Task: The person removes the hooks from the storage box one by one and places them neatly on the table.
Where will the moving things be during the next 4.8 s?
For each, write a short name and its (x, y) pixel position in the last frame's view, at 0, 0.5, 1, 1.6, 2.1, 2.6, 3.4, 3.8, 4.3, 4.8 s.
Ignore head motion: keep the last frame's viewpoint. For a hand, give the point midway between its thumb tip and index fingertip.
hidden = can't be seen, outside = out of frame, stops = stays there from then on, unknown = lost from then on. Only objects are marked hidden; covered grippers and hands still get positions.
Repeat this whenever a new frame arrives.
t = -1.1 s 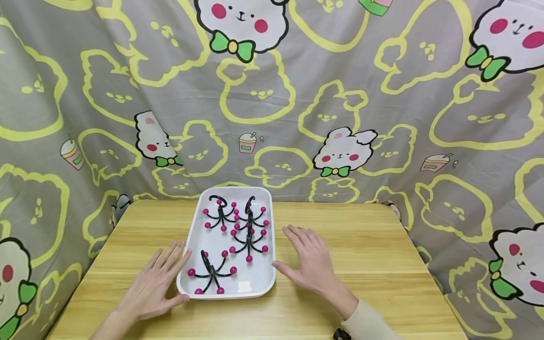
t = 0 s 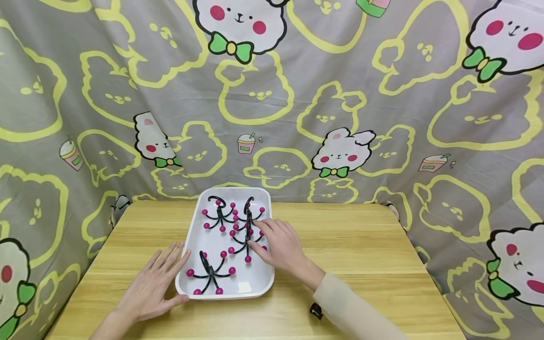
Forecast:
black multi-prong hook with pink ball tips: (247, 242) (247, 242) (247, 242) (248, 241) (248, 241) (248, 239) (249, 237) (253, 232) (268, 229) (290, 228)
right hand: (251, 233) (248, 230) (245, 230) (248, 228) (250, 226) (250, 225) (250, 221) (258, 215) (272, 211) (295, 210)

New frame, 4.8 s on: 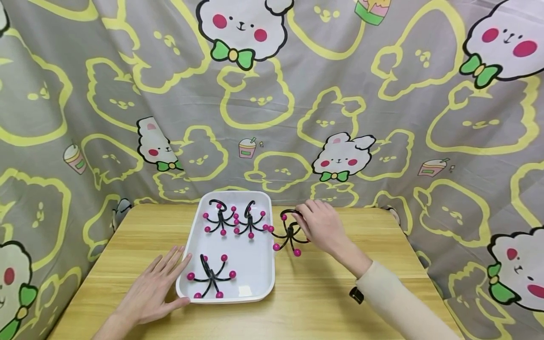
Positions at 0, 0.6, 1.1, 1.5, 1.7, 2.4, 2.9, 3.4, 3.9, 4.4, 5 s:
black multi-prong hook with pink ball tips: (290, 231) (318, 231) (338, 231) (350, 230) (355, 230) (363, 226) (365, 223) stops
right hand: (295, 214) (326, 214) (348, 216) (361, 214) (366, 215) (375, 212) (380, 209) (381, 207) (376, 205) (357, 207) (331, 212)

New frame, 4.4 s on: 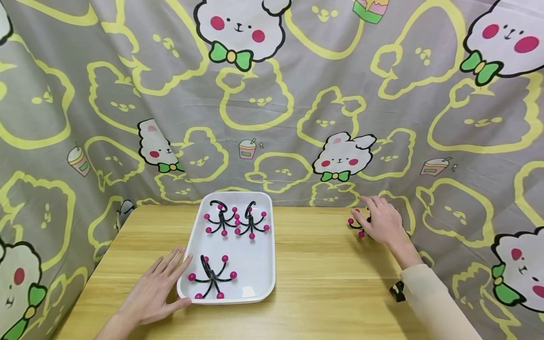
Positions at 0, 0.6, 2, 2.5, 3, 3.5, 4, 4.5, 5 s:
right hand: (358, 207) (331, 213) (266, 210) (255, 211) (252, 209) stops

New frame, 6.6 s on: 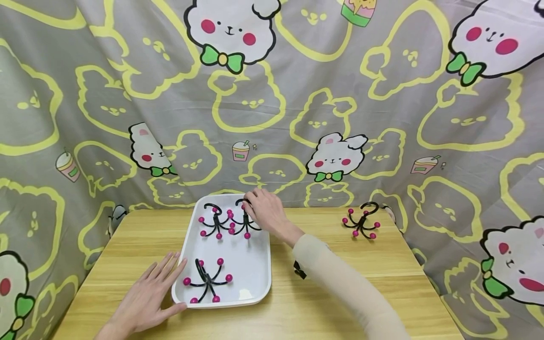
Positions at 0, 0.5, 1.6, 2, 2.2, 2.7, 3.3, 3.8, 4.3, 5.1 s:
black multi-prong hook with pink ball tips: (246, 219) (253, 217) (282, 216) (289, 217) (293, 218) (300, 221) (305, 222) stops
right hand: (245, 202) (252, 199) (283, 198) (293, 199) (296, 201) (303, 206) (309, 207) (311, 206) (312, 206) (309, 202)

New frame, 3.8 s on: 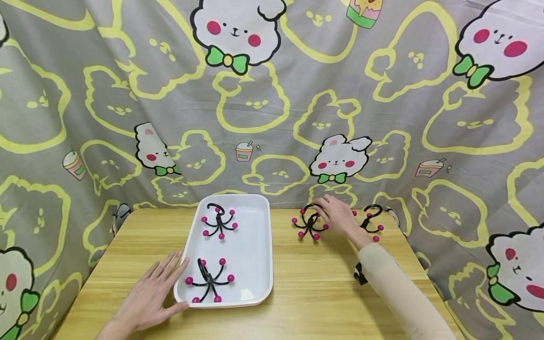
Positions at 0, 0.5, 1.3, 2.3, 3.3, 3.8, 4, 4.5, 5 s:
right hand: (314, 207) (315, 207) (312, 204) (282, 228) (232, 262) (215, 267) (210, 270) (204, 274) (202, 272)

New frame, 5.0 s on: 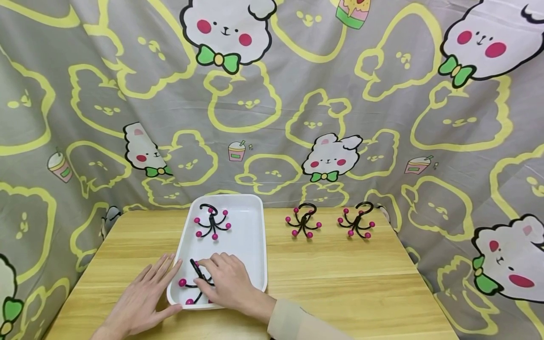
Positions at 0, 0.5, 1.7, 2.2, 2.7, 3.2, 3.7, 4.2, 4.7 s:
black multi-prong hook with pink ball tips: (203, 280) (204, 281) (205, 280) (212, 275) (221, 273) (239, 269) (263, 263) (284, 261) (306, 262)
right hand: (195, 273) (196, 270) (197, 266) (205, 257) (215, 254) (236, 250) (261, 243) (283, 244) (309, 243)

